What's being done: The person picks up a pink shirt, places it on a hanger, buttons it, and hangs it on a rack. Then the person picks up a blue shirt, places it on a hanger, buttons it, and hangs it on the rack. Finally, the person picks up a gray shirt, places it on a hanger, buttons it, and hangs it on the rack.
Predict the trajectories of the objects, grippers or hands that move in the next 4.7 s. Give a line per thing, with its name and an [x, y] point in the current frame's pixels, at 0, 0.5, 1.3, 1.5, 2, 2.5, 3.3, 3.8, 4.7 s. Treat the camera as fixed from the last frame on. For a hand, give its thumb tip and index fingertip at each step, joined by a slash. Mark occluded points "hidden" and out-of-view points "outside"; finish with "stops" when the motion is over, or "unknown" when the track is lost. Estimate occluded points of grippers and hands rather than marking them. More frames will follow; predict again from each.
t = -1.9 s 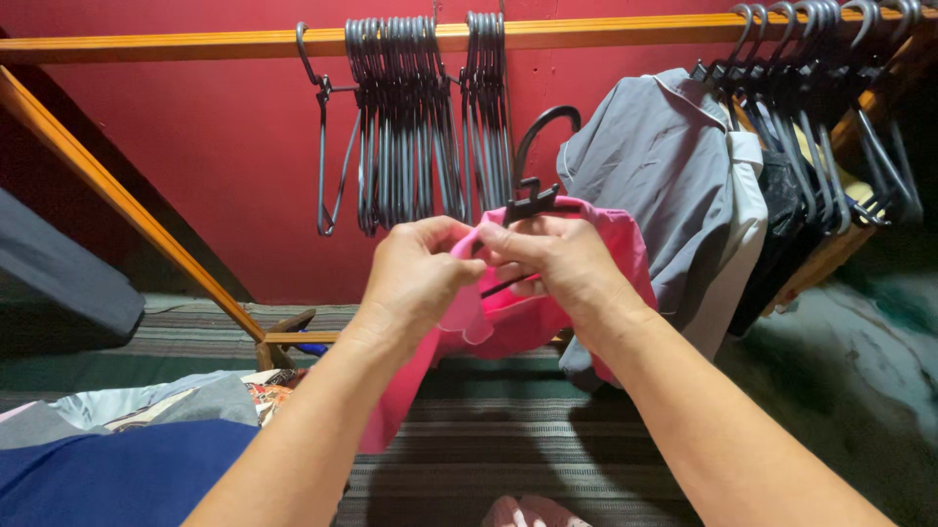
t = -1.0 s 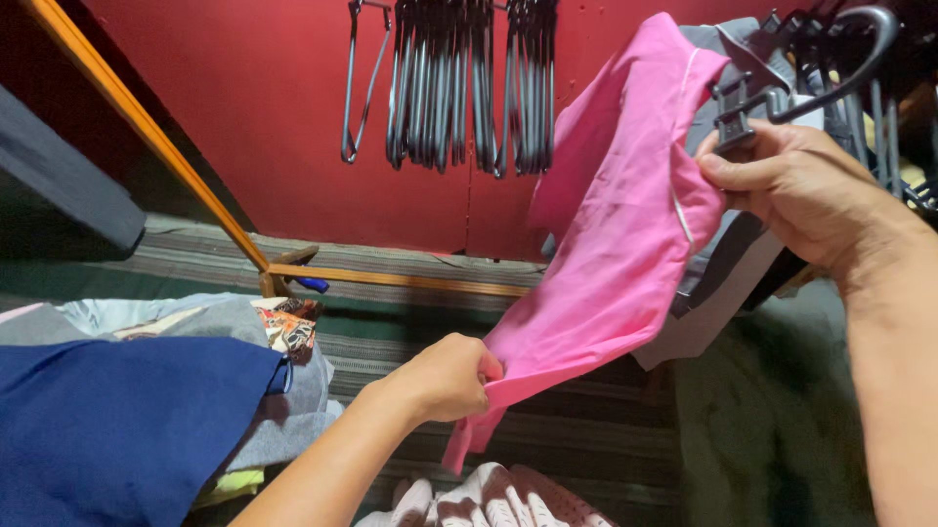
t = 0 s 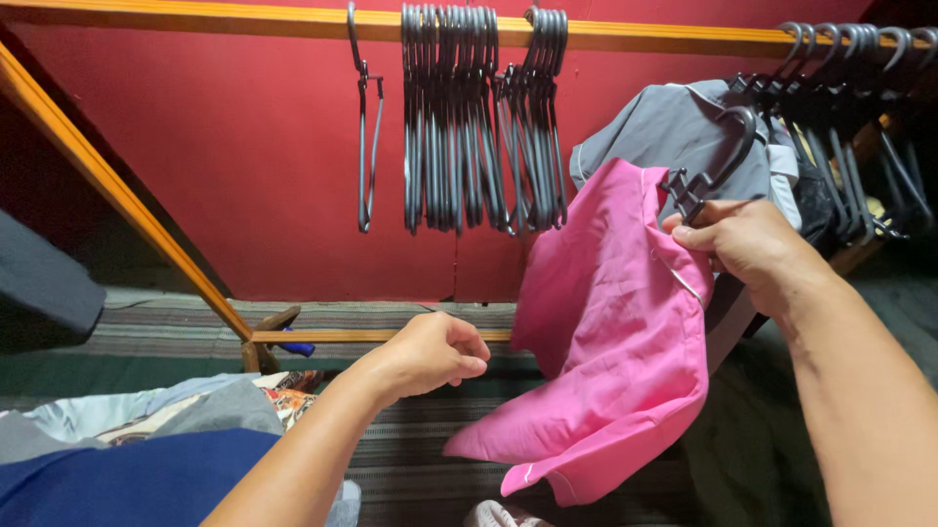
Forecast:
pink shirt: [616, 329] [606, 334] [626, 269] [630, 263] [639, 253] [623, 265] [636, 248] [626, 248] [626, 248]
black plastic hanger: [686, 198] [681, 177] [707, 87] [712, 80] [697, 76] [692, 101] [713, 86] [723, 82] [704, 84]
left hand: [480, 370]/[482, 364] [461, 285]/[480, 263] [609, 110]/[633, 29] [601, 96]/[618, 9] [595, 116]/[617, 9] stops
right hand: [673, 233]/[667, 227] [662, 217]/[664, 204] [700, 100]/[692, 103] [706, 91]/[700, 103] [699, 87]/[696, 107] [687, 112]/[687, 123] [720, 76]/[723, 91] [744, 75]/[791, 49] [685, 95]/[730, 23]

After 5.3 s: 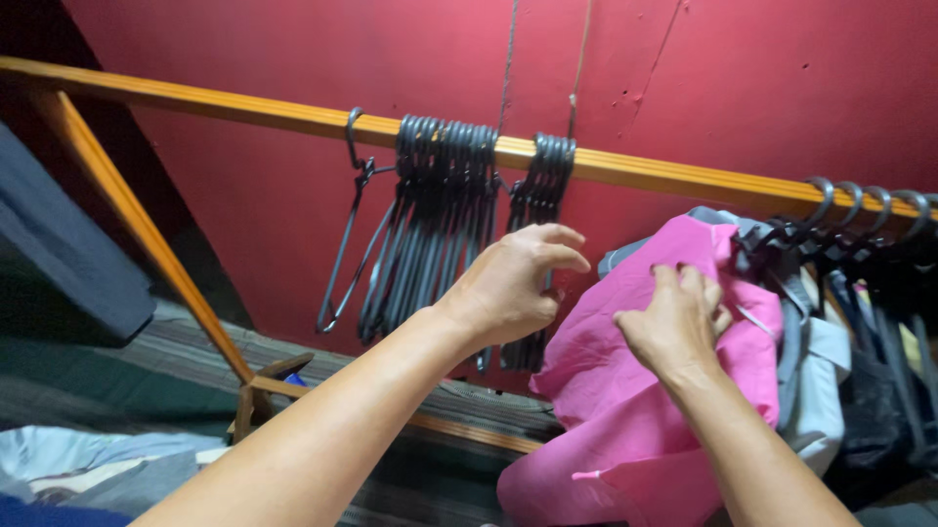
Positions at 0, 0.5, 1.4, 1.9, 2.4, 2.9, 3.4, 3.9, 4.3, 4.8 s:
left hand: [551, 297]/[585, 268] [259, 428]/[270, 424] outside outside outside outside outside [28, 494]/[28, 446] [90, 448]/[111, 407] [225, 376]/[221, 337]
right hand: [621, 317]/[659, 267] [475, 429]/[487, 409] [331, 505]/[336, 487] [257, 523]/[263, 511] outside outside [106, 476]/[126, 475] [92, 502]/[91, 476] [210, 470]/[193, 438] [350, 441]/[343, 406]

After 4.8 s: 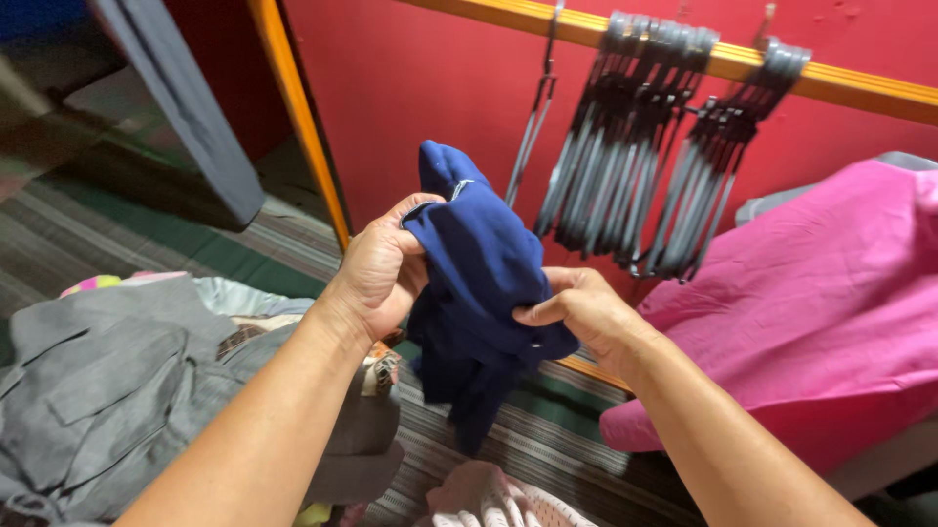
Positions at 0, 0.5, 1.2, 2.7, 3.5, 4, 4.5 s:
navy blue button-up shirt: [481, 285] [490, 329] [500, 363] [574, 393] [539, 368] [502, 378] [443, 377]
black plastic hanger: hidden hidden hidden hidden [743, 171] [694, 374] [633, 437]
left hand: [437, 236]/[440, 201] [472, 295]/[464, 277] [463, 328]/[487, 246] [557, 366]/[564, 347] [564, 288]/[541, 310] [489, 269]/[481, 288] [447, 276]/[435, 284]
right hand: [521, 316]/[508, 290] [536, 310]/[531, 258] [500, 294]/[483, 290] [603, 291]/[593, 323] [685, 250]/[688, 247] [678, 392]/[675, 400] [761, 519]/[724, 518]

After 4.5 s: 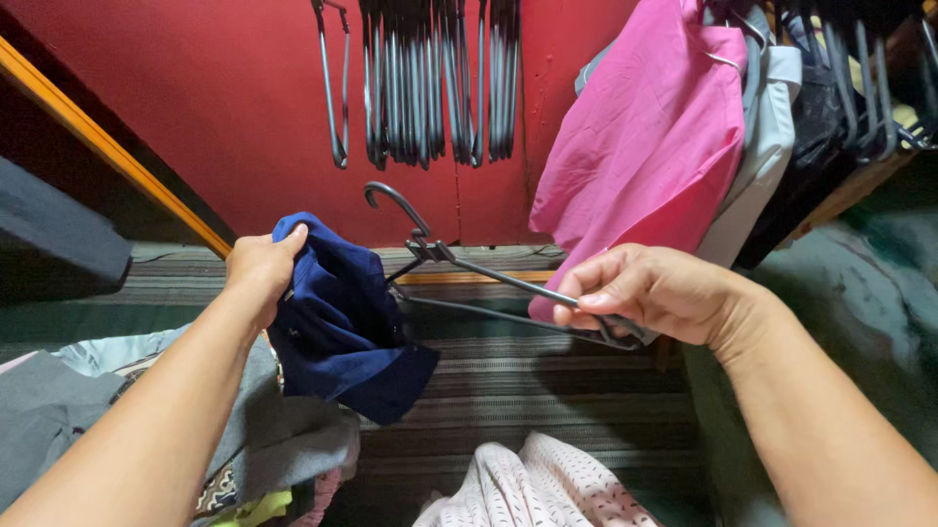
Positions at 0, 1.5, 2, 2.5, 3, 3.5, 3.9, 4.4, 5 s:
navy blue button-up shirt: [344, 322] [414, 349] [454, 268] [529, 279] [424, 324] [432, 286] [439, 261] [432, 256] [435, 143]
black plastic hanger: [476, 285] [471, 362] [471, 278] [487, 218] [484, 202] [484, 158] [524, 156] [454, 112] outside
left hand: [304, 228]/[301, 242] [441, 253]/[454, 248] [381, 301]/[400, 272] [305, 299]/[314, 284] [279, 264]/[253, 220] [292, 231]/[317, 230] [316, 201]/[310, 217] [329, 177]/[332, 145] outside
right hand: [583, 301]/[565, 316] [500, 439]/[483, 403] [409, 372]/[421, 353] [393, 252]/[405, 248] [409, 217]/[399, 215] [395, 217]/[393, 219] [431, 210]/[420, 213] [419, 168]/[422, 177] outside

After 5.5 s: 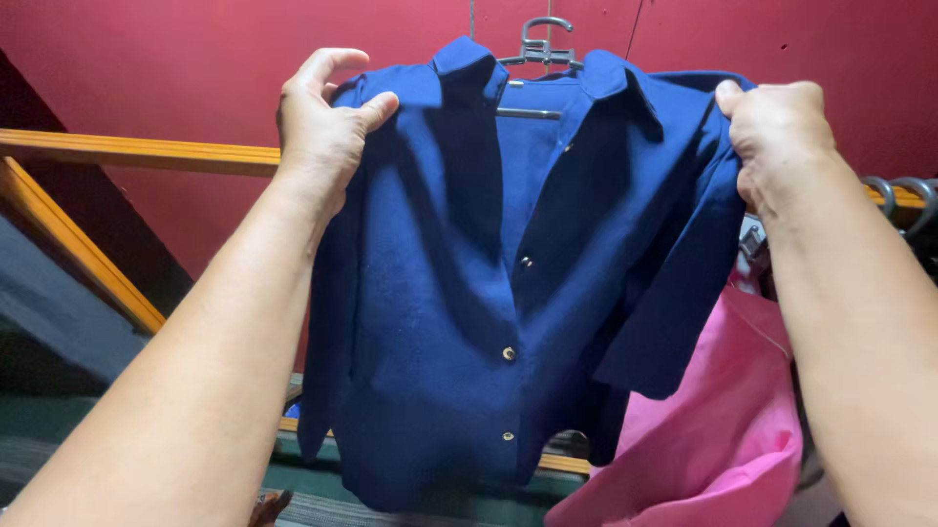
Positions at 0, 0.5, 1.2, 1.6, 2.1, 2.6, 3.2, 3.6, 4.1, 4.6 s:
navy blue button-up shirt: [506, 263] [492, 247] [491, 271] [489, 270] [494, 273] [501, 272] stops
black plastic hanger: [539, 66] [522, 131] stops
left hand: [398, 102]/[367, 60] [420, 110]/[400, 101] [493, 268]/[477, 243] [482, 253]/[485, 243] [496, 246]/[496, 232] [494, 243]/[505, 236] [504, 239]/[502, 242] [515, 241]/[506, 245] [503, 236]/[504, 242] [500, 235]/[502, 243]
right hand: [721, 82]/[737, 96] [679, 94]/[697, 82] [505, 252]/[517, 250] [506, 243]/[511, 246] [506, 244]/[511, 247] [513, 242]/[512, 250] [499, 240]/[505, 254] [518, 235]/[508, 248] [518, 234]/[514, 252] [505, 245]/[509, 257]

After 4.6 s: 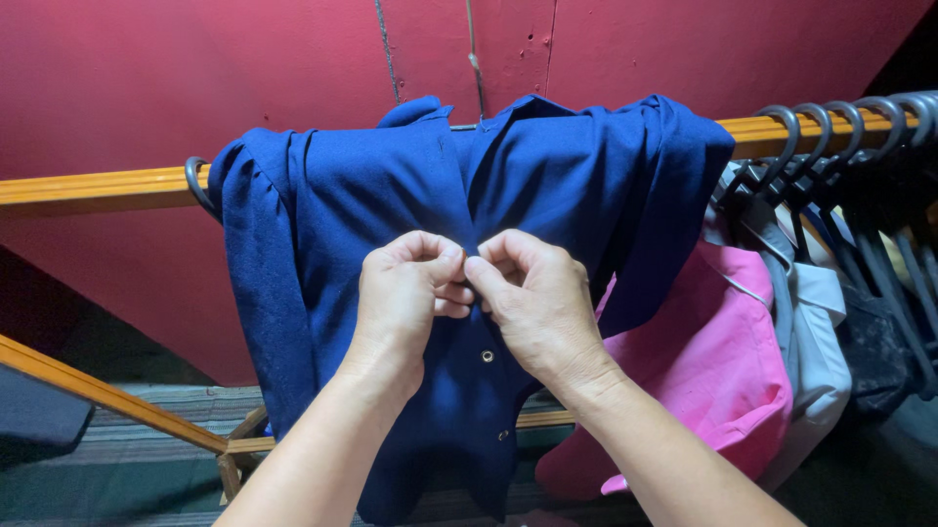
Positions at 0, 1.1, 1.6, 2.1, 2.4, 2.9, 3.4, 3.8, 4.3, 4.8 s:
left hand: [459, 249]/[463, 258] [446, 144]/[422, 153] [436, 148]/[441, 162] [462, 133]/[442, 159] [445, 132]/[444, 154] [440, 127]/[444, 149] [419, 142]/[419, 138] [437, 154]/[429, 149] [465, 153]/[448, 163] [451, 141]/[446, 156]
right hand: [467, 262]/[473, 272] [475, 143]/[498, 140] [455, 136]/[456, 129] [488, 103]/[495, 112] [478, 123]/[479, 116] [472, 132]/[473, 116] stops

